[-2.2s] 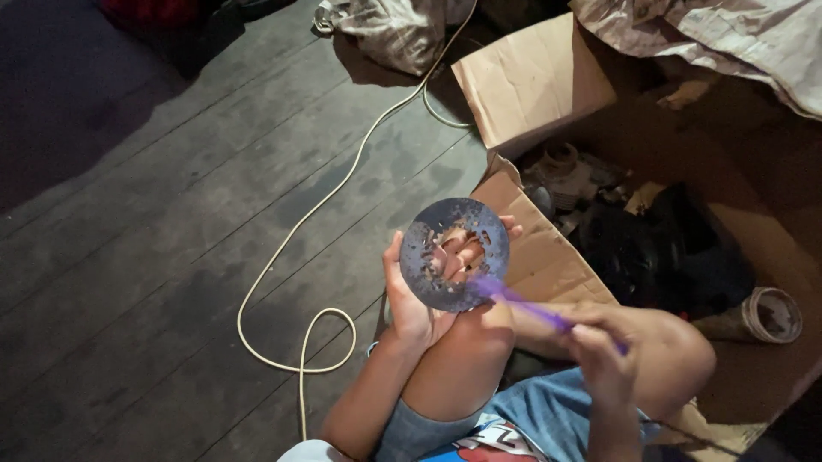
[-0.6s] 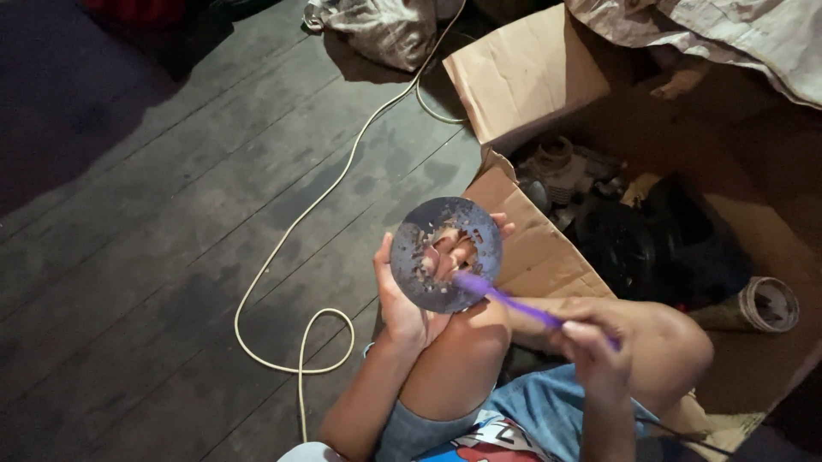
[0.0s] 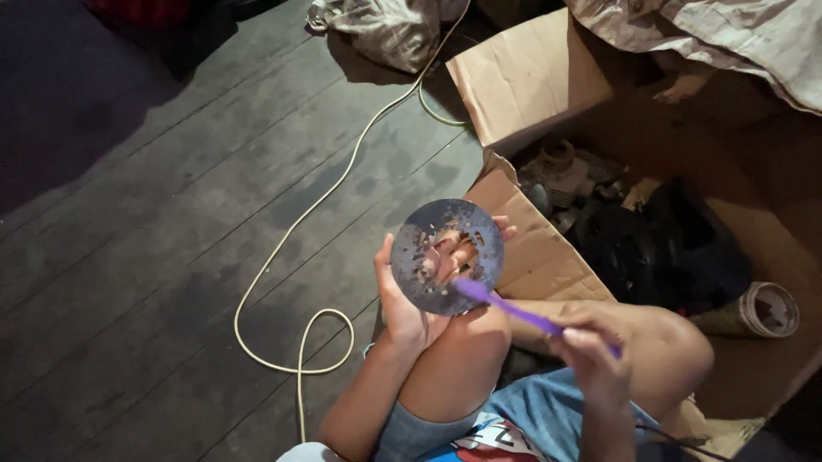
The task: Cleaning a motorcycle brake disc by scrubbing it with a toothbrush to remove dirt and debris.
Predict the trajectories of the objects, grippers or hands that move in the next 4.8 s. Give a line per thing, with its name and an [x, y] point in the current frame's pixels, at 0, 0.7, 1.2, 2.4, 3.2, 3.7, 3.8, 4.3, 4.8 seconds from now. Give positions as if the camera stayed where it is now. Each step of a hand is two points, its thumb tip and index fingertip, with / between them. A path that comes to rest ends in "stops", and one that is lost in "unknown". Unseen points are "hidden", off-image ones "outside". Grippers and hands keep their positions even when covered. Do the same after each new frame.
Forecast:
purple toothbrush: [538, 321] [548, 315] [531, 328] [530, 323] [561, 299] [517, 343] [547, 320] [570, 300] [527, 328]
left hand: [385, 238]/[449, 242] [390, 232]/[476, 208] [385, 234]/[446, 233] [382, 233]/[430, 250] [386, 234]/[450, 239] [382, 239]/[421, 267] [383, 234]/[441, 224] [388, 231]/[448, 231] [388, 233]/[447, 243]
right hand: [570, 341]/[564, 322] [583, 337]/[574, 323] [556, 348]/[555, 329] [560, 340]/[557, 322] [594, 325]/[583, 309] [549, 358]/[540, 346] [580, 343]/[579, 321] [599, 327]/[591, 312] [556, 346]/[551, 327]

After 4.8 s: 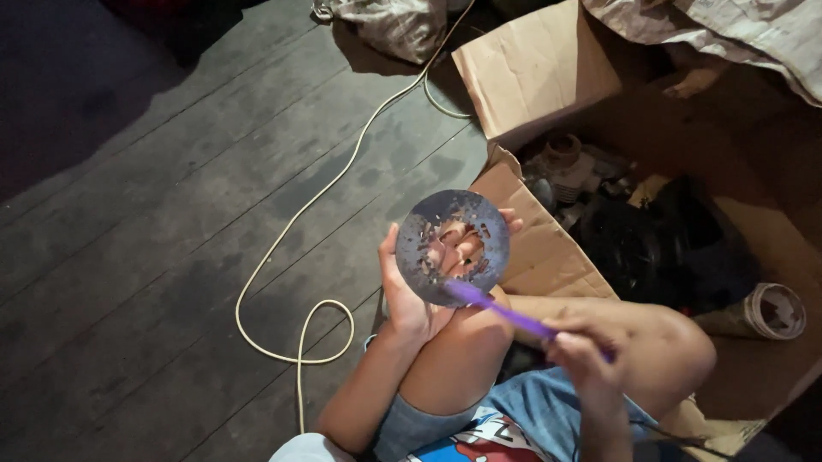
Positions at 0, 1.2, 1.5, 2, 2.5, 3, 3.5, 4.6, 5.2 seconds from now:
purple toothbrush: [530, 325] [575, 288] [564, 302] [546, 314] [541, 318] [569, 296] [539, 322] [566, 303] [533, 327]
left hand: [393, 226]/[453, 237] [393, 227]/[465, 233] [400, 223]/[488, 199] [393, 226]/[479, 206] [393, 228]/[442, 231] [394, 225]/[454, 226] [389, 226]/[431, 250] [394, 226]/[458, 233] [392, 230]/[453, 230]
right hand: [559, 343]/[555, 324] [606, 315]/[594, 298] [595, 324]/[588, 308] [575, 338]/[577, 323] [573, 337]/[566, 324] [598, 319]/[586, 305] [567, 338]/[566, 321] [602, 322]/[591, 307] [571, 343]/[554, 330]

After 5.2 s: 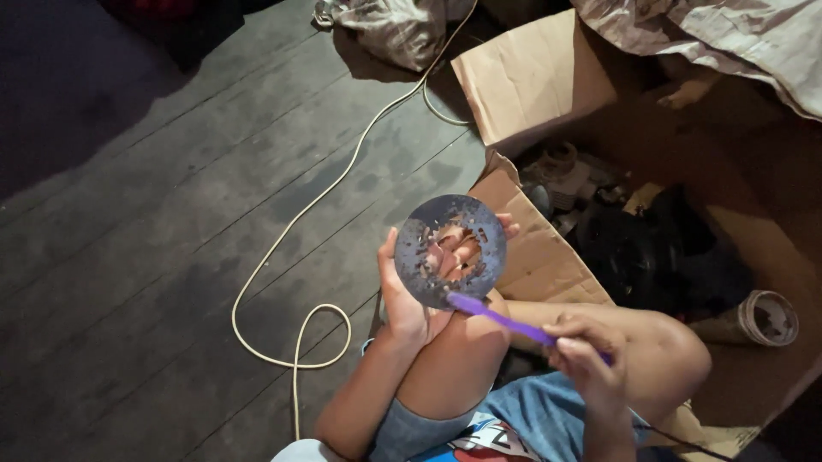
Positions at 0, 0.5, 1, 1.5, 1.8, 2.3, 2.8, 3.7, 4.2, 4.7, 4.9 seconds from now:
purple toothbrush: [529, 331] [570, 296] [551, 310] [573, 300] [562, 306] [568, 295] [526, 325] [560, 302] [540, 315] [572, 293] [547, 310]
left hand: [390, 234]/[450, 234] [390, 228]/[454, 222] [388, 227]/[443, 222] [395, 227]/[480, 205] [395, 225]/[477, 207] [394, 229]/[459, 238] [390, 231]/[453, 215] [398, 227]/[475, 219] [389, 231]/[444, 227] [397, 229]/[459, 233] [395, 229]/[428, 260]
right hand: [566, 348]/[550, 335] [604, 318]/[589, 302] [582, 328]/[575, 314] [602, 319]/[594, 302] [592, 324]/[583, 310] [598, 320]/[585, 305] [553, 346]/[551, 332] [588, 320]/[577, 308] [576, 333]/[567, 318] [603, 317]/[589, 302] [580, 328]/[568, 312]

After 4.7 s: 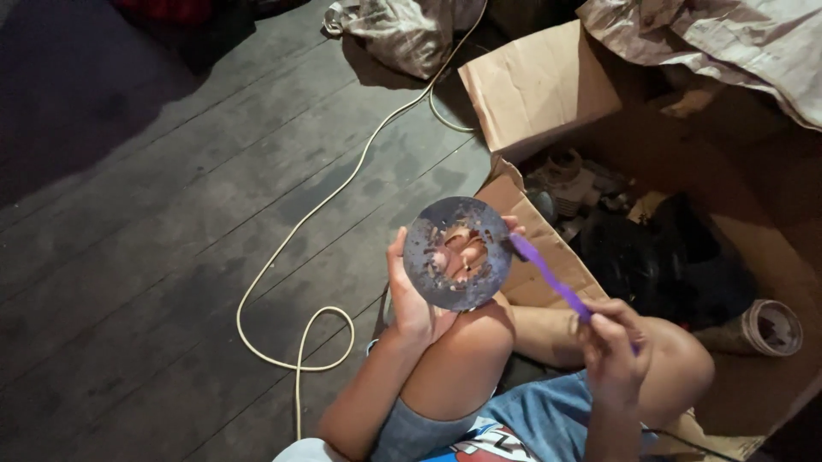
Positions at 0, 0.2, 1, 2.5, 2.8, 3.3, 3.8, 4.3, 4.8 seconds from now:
purple toothbrush: [572, 298] [547, 314] [569, 299] [533, 330] [560, 306] [523, 337] [570, 301] [555, 305] [554, 309]
left hand: [400, 230]/[461, 235] [398, 230]/[431, 261] [398, 229]/[439, 260] [399, 231]/[442, 244] [400, 231]/[454, 232] [400, 230]/[450, 230] [400, 231]/[462, 234] [399, 231]/[457, 235] [400, 231]/[446, 223]
right hand: [602, 321]/[588, 307] [579, 332]/[567, 316] [605, 325]/[591, 312] [558, 350]/[558, 333] [589, 329]/[578, 313] [558, 353]/[539, 341] [600, 325]/[588, 308] [587, 337]/[575, 318] [590, 331]/[576, 315]

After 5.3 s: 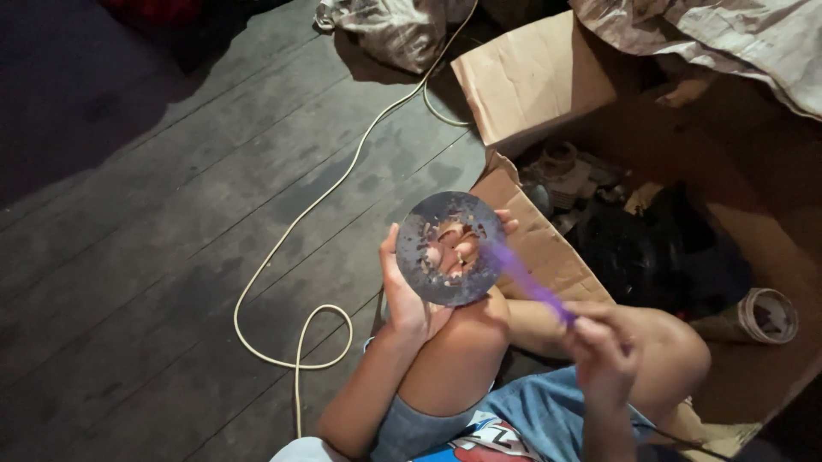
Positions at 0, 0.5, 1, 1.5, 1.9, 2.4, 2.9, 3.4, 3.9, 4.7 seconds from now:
purple toothbrush: [556, 305] [540, 315] [566, 297] [528, 330] [523, 332] [575, 292] [533, 324] [574, 295] [540, 316] [524, 327]
left hand: [396, 224]/[477, 206] [393, 226]/[439, 223] [395, 226]/[452, 223] [393, 227]/[453, 213] [390, 227]/[441, 229] [398, 222]/[453, 217] [395, 226]/[431, 254] [397, 225]/[455, 225] [395, 222]/[475, 204] [394, 228]/[431, 236]
right hand: [588, 327]/[579, 310] [577, 334]/[567, 320] [601, 325]/[586, 309] [557, 350]/[555, 328] [557, 353]/[548, 339] [609, 320]/[595, 305] [568, 342]/[552, 330] [609, 321]/[595, 303] [576, 335]/[565, 319] [587, 321]/[576, 306]

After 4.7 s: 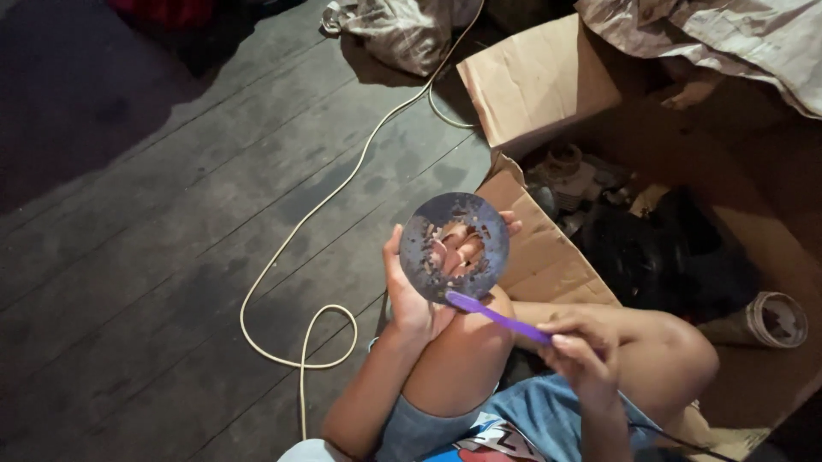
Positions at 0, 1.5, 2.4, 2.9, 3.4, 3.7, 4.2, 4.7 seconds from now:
purple toothbrush: [527, 330] [540, 314] [564, 307] [559, 302] [569, 310] [563, 317] [560, 310] [546, 325]
left hand: [396, 229]/[433, 237] [398, 228]/[431, 238] [400, 228]/[465, 237] [394, 226]/[454, 237] [400, 227]/[478, 209] [400, 221]/[468, 232] [403, 226]/[474, 231] [396, 225]/[465, 235]
right hand: [589, 324]/[578, 309] [581, 333]/[575, 320] [598, 329]/[589, 321] [595, 334]/[587, 324] [605, 330]/[595, 320] [601, 333]/[593, 319] [597, 332]/[588, 319] [581, 342]/[570, 330]

